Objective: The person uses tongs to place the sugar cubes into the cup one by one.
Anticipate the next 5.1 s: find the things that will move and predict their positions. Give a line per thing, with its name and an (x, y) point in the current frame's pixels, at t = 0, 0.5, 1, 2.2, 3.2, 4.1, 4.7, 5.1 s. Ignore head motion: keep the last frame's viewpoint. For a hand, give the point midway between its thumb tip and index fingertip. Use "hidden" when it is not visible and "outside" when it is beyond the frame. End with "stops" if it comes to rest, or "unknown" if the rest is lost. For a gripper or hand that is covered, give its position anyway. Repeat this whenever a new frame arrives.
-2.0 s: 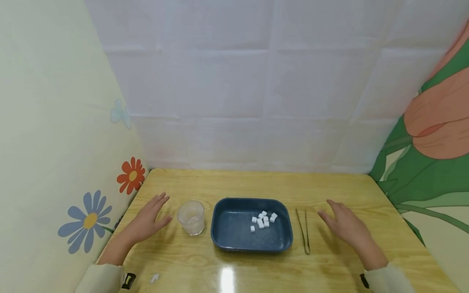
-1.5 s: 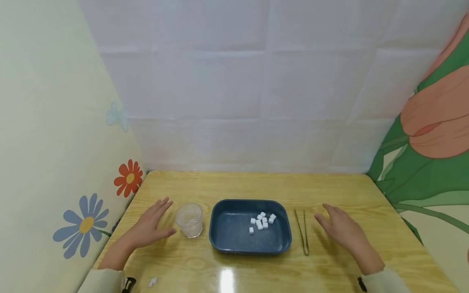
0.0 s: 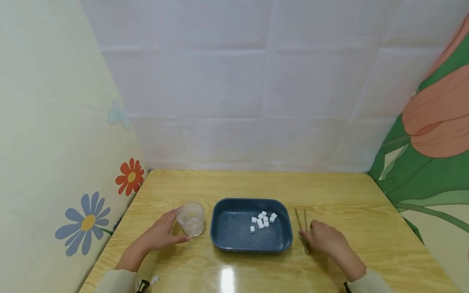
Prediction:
metal tongs: (303, 230) (303, 231) (303, 231) (311, 213) (309, 208) (301, 210) (290, 214) (286, 216)
right hand: (309, 235) (308, 240) (306, 241) (320, 226) (314, 211) (305, 214) (295, 218) (289, 220)

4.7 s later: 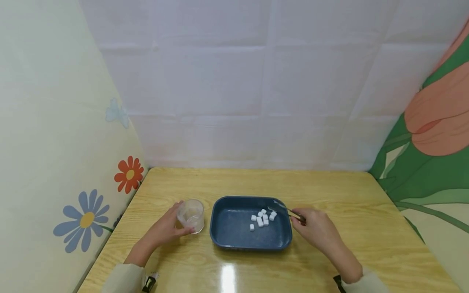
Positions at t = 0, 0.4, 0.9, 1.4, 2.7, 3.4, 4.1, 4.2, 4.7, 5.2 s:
metal tongs: (290, 213) (286, 215) (284, 217) (280, 220) (271, 229) stops
right hand: (295, 217) (289, 219) (287, 222) (285, 226) (276, 234) stops

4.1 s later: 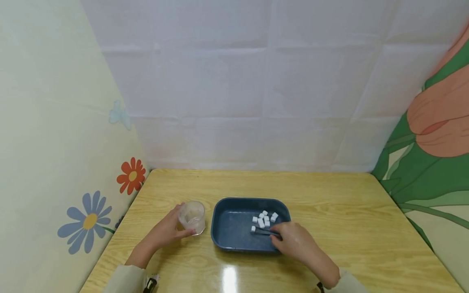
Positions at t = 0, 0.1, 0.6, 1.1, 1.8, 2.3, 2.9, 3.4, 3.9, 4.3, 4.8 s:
metal tongs: (270, 232) (270, 232) (270, 232) (270, 231) (269, 229) (266, 227) (260, 224) (254, 219) (246, 216) (235, 213) (220, 211)
white sugar cube: (254, 229) (253, 229) (254, 228) (254, 227) (253, 225) (250, 223) (244, 220) (238, 215) (230, 212) (219, 210) (204, 209)
right hand: (272, 237) (272, 237) (272, 237) (272, 236) (272, 233) (268, 231) (263, 230) (257, 225) (248, 221) (236, 219) (222, 217)

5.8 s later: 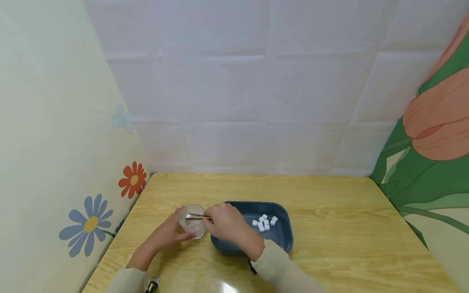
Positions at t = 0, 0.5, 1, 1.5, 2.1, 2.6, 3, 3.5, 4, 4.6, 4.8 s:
white sugar cube: (189, 216) (188, 217) (188, 218) (188, 220) (188, 222) (188, 221) (189, 222) (190, 224) stops

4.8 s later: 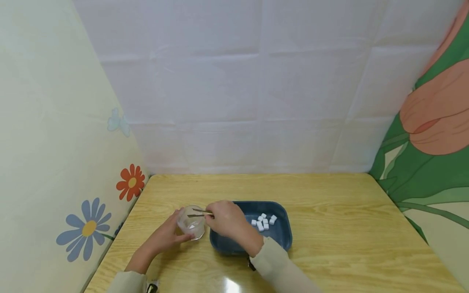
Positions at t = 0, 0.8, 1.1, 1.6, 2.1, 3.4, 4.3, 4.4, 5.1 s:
metal tongs: (206, 213) (226, 208) (237, 209) (248, 211) (257, 215) (267, 222) stops
right hand: (207, 220) (227, 213) (238, 213) (251, 216) (261, 220) (268, 226) stops

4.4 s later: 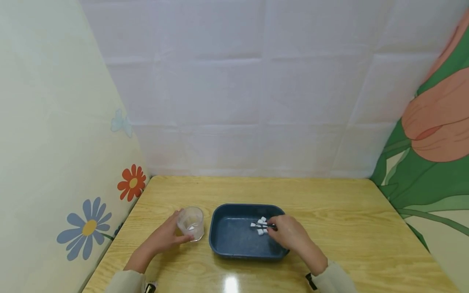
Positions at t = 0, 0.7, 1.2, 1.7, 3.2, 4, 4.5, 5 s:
metal tongs: (267, 225) (267, 224) (268, 224) (267, 222) (259, 219) (256, 217) (253, 216) (250, 214)
white sugar cube: (254, 225) (253, 224) (253, 222) (252, 220) (244, 217) (241, 215) (237, 213) (234, 212)
right hand: (268, 230) (269, 229) (269, 228) (269, 226) (261, 223) (257, 222) (254, 220) (251, 220)

